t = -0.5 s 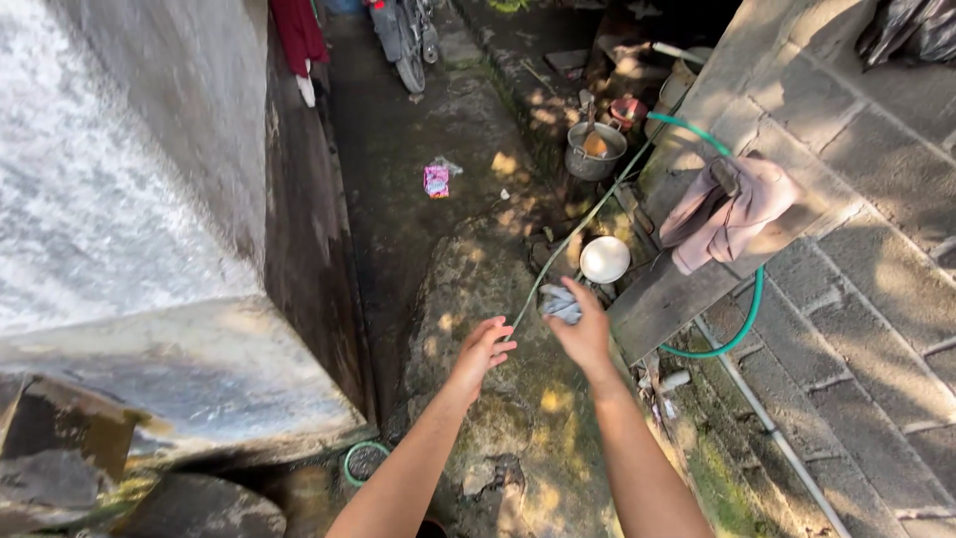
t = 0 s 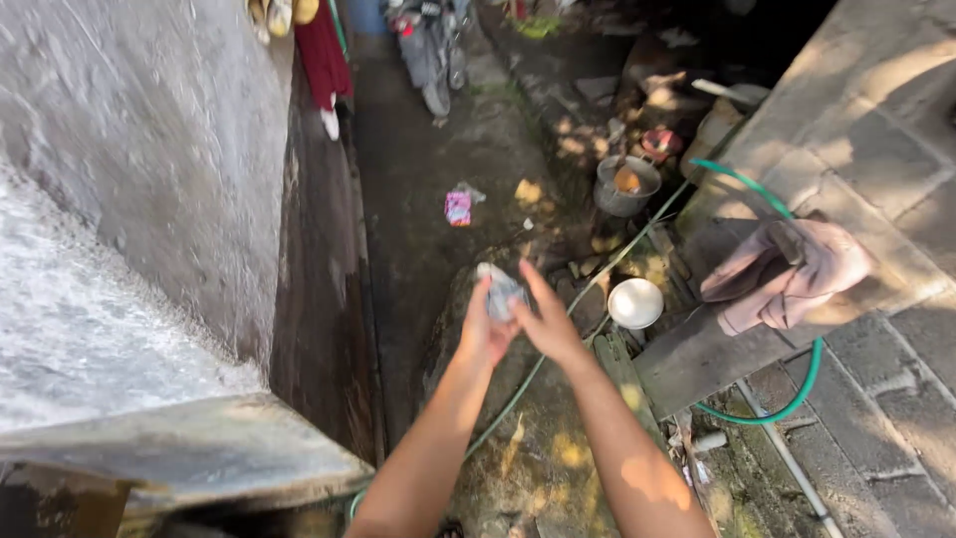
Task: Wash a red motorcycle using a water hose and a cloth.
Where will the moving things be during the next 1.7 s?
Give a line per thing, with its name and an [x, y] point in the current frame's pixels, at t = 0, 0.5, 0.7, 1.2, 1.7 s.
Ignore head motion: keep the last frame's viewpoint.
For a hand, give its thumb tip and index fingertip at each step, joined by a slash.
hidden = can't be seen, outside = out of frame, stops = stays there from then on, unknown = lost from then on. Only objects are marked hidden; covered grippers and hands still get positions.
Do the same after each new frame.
crumpled grey cloth: [502, 293] [512, 176] [497, 133] [468, 66] [462, 10]
left hand: [484, 281]/[503, 282] [498, 152]/[507, 148] [484, 110]/[488, 104] [468, 45]/[464, 39] outside
right hand: [509, 314]/[520, 269] [531, 172]/[546, 139] [524, 133]/[534, 100] [488, 61]/[491, 33] outside

